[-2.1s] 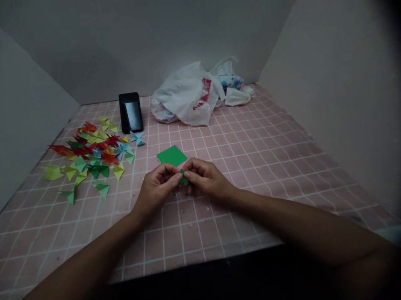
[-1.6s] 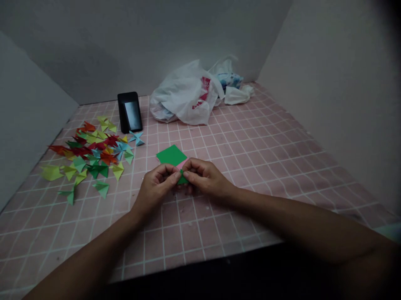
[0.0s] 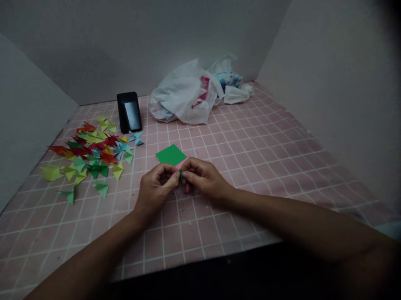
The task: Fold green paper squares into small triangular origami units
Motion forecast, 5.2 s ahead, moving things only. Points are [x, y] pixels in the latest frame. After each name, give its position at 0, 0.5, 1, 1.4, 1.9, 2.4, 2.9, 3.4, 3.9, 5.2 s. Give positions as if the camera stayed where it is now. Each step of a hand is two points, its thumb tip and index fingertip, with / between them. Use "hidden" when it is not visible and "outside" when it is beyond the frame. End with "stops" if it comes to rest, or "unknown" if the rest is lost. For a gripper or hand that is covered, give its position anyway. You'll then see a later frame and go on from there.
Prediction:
folded green origami unit: [181, 178] [181, 178] [180, 176] [179, 177] [180, 173] [187, 178] [182, 169] [183, 166] [183, 170] [182, 171]
left hand: [180, 174]/[178, 176] [179, 173]/[179, 175] [180, 174]/[178, 176] [178, 174]/[176, 182] [178, 175]/[176, 186] [183, 180]/[180, 191] [180, 175]/[177, 179] [178, 174]/[176, 171] [176, 171]/[181, 170] [180, 173]/[182, 168]
right hand: [180, 174]/[182, 175] [180, 173]/[184, 177] [180, 175]/[183, 179] [180, 180]/[186, 187] [181, 176]/[192, 185] [184, 171]/[190, 183] [181, 174]/[186, 180] [181, 174]/[179, 172] stops

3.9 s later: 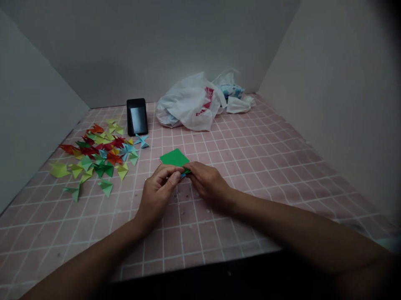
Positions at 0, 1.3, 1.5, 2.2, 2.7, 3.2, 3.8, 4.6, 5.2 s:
right hand: [188, 175]/[181, 176] [189, 174]/[181, 175] [187, 176]/[180, 176] [185, 177]/[179, 178] [186, 171]/[184, 174] [187, 170]/[185, 175] [187, 173]/[183, 177] [185, 175]/[184, 179] [192, 168]/[193, 172]

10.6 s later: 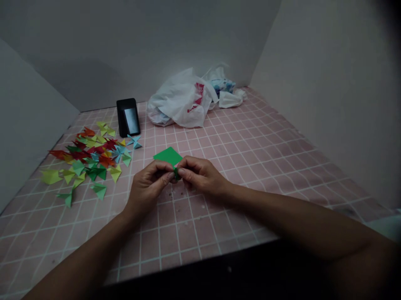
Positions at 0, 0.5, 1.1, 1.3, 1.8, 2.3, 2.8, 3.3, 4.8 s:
left hand: [175, 175]/[173, 173] [176, 175]/[174, 172] [176, 176]/[177, 171] [177, 176]/[178, 165] [177, 176]/[176, 172] [178, 177]/[176, 171] [174, 176]/[178, 177] [170, 173]/[175, 177] [182, 181]/[177, 176]
right hand: [176, 172]/[179, 177] [181, 171]/[181, 176] [180, 172]/[183, 176] [180, 171]/[183, 175] [180, 171]/[183, 175] [181, 173]/[182, 176] [182, 171]/[183, 174] [183, 164]/[185, 167] [179, 170]/[182, 173]

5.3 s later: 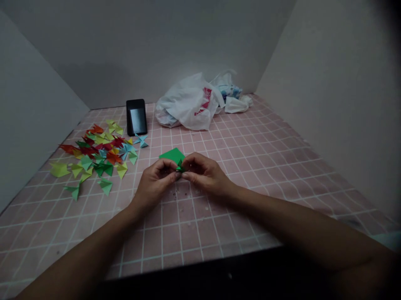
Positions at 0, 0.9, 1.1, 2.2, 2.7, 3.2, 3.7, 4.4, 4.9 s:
folded green origami unit: [180, 167] [181, 168] [182, 169] [180, 171] [184, 177] [187, 178] [179, 168] [127, 127] [157, 132]
left hand: [182, 174]/[177, 169] [180, 173]/[180, 170] [179, 172]/[181, 170] [181, 174]/[177, 171] [185, 178]/[183, 174] [186, 178]/[183, 176] [178, 169]/[172, 166] [126, 128]/[124, 129] [158, 130]/[155, 127]
right hand: [182, 175]/[184, 170] [185, 172]/[185, 175] [186, 172]/[186, 174] [185, 174]/[183, 172] [183, 167]/[188, 170] [184, 165]/[191, 171] [181, 170]/[182, 179] [178, 170]/[184, 180] [185, 158]/[190, 167]

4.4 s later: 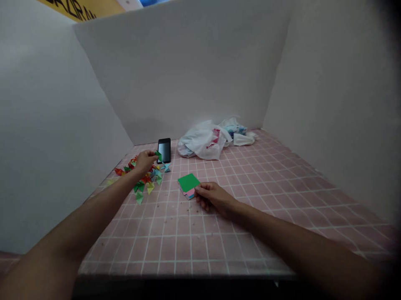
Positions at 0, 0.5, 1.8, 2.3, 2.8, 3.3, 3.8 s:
folded green origami unit: [159, 157] [178, 161] stops
left hand: [158, 157]/[157, 158] [179, 159]/[177, 157] [189, 190]/[189, 182] [187, 189]/[188, 183] [185, 187]/[187, 186] [185, 188]/[187, 187] [184, 182]/[184, 185]
right hand: [192, 188]/[196, 197] [197, 179]/[201, 187] [201, 186]/[198, 184] [200, 185]/[195, 185] [198, 188]/[194, 189] [196, 191]/[192, 189] [198, 187]/[191, 183]

